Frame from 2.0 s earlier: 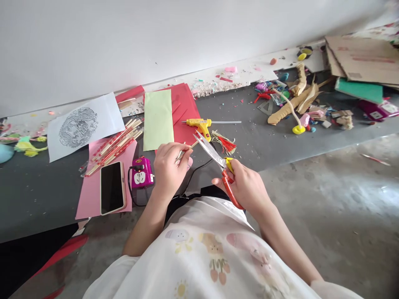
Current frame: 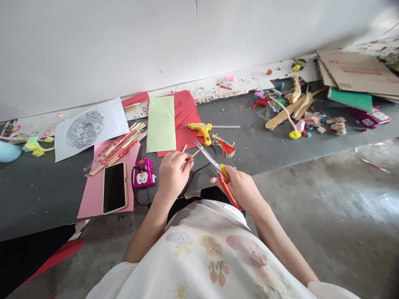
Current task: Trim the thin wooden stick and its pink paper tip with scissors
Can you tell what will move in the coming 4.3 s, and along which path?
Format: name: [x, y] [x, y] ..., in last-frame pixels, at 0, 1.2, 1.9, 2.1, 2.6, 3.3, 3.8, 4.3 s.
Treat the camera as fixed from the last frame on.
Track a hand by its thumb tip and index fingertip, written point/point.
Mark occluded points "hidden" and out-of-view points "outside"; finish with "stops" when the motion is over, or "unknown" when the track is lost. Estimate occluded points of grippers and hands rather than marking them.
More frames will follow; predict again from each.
red and yellow handled scissors: [220, 173] [209, 175] [210, 174] [210, 174] [209, 175] [210, 177] [211, 178] [210, 174]
thin wooden stick: [180, 166] [172, 172] [174, 172] [174, 172] [173, 173] [174, 173] [174, 172] [178, 173]
right hand: [213, 178]/[226, 182] [201, 180]/[211, 180] [200, 180]/[210, 177] [200, 180]/[211, 177] [201, 178]/[212, 183] [204, 179]/[214, 184] [204, 181]/[215, 184] [199, 181]/[212, 178]

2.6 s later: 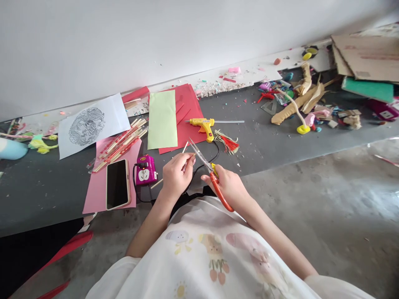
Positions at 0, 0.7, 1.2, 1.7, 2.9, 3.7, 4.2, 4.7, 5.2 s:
red and yellow handled scissors: [211, 173] [212, 174] [213, 175] [212, 171] [213, 172] [214, 174] [214, 175] [219, 183] [223, 187]
thin wooden stick: [174, 170] [175, 170] [175, 169] [178, 170] [179, 172] [177, 173] [176, 174] [181, 187] [184, 196]
left hand: [192, 159]/[195, 158] [192, 162]/[195, 160] [193, 162]/[195, 162] [194, 159]/[196, 162] [193, 160]/[196, 161] [193, 161]/[196, 161] [195, 162]/[197, 161] [201, 172]/[204, 169] [205, 180]/[207, 177]
right hand: [203, 175]/[214, 181] [206, 176]/[216, 182] [205, 178]/[217, 182] [200, 179]/[214, 175] [203, 178]/[215, 175] [205, 177]/[215, 180] [206, 177]/[218, 182] [212, 188]/[222, 191] [215, 195]/[223, 196]

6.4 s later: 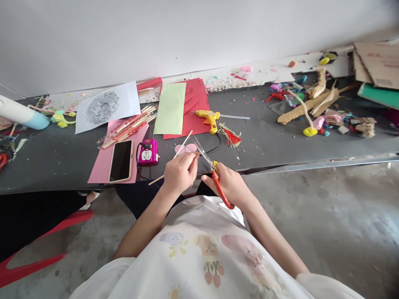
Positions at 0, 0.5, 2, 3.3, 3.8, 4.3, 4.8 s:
red and yellow handled scissors: [214, 170] [218, 163] [211, 158] [207, 155] stops
thin wooden stick: [175, 169] [176, 159] [173, 152] stops
left hand: [195, 159]/[198, 157] [198, 151]/[200, 149] [192, 144]/[195, 145] [189, 142]/[192, 142] stops
right hand: [203, 177]/[216, 178] [208, 165]/[222, 171] [203, 159]/[215, 165] [199, 159]/[209, 163] [198, 160]/[209, 162] [199, 155]/[213, 162] [198, 156]/[211, 160]

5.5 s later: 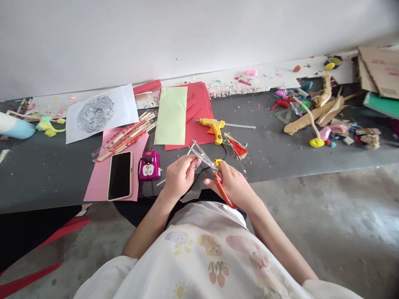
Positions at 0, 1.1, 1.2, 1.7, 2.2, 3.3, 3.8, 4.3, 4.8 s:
red and yellow handled scissors: [216, 172] [217, 175] [217, 175] [219, 175] [226, 167] [221, 170] stops
left hand: [194, 162]/[198, 161] [196, 163]/[200, 160] [196, 162]/[201, 160] [196, 162]/[201, 160] [202, 154]/[202, 157] [196, 155]/[201, 154] [196, 158]/[200, 160] [197, 160]/[201, 160] [197, 160]/[201, 160]
right hand: [205, 179]/[218, 176] [209, 177]/[223, 182] [209, 177]/[223, 182] [211, 176]/[223, 182] [217, 167]/[223, 180] [211, 172]/[226, 177] [209, 174]/[222, 172] [208, 178]/[223, 175] [206, 180]/[221, 176]

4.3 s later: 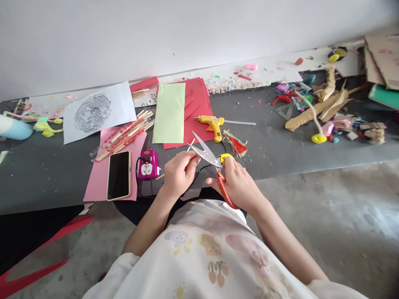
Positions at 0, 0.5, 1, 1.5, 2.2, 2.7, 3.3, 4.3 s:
red and yellow handled scissors: [219, 168] [218, 170] [218, 171] [218, 170] [218, 172] [216, 171] [225, 174] [245, 170]
thin wooden stick: [179, 167] [180, 167] [181, 168] [181, 168] [180, 170] [178, 170] [172, 165] [169, 173]
left hand: [195, 158]/[199, 159] [196, 159]/[199, 159] [197, 160]/[199, 160] [197, 159]/[199, 159] [197, 158]/[200, 158] [197, 159]/[198, 159] [189, 155]/[192, 153] [197, 164]/[195, 167]
right hand: [206, 177]/[222, 173] [205, 179]/[220, 175] [205, 179]/[220, 175] [205, 179]/[219, 174] [210, 174]/[225, 178] [209, 174]/[222, 177] [215, 180]/[229, 182] [235, 175]/[248, 177]

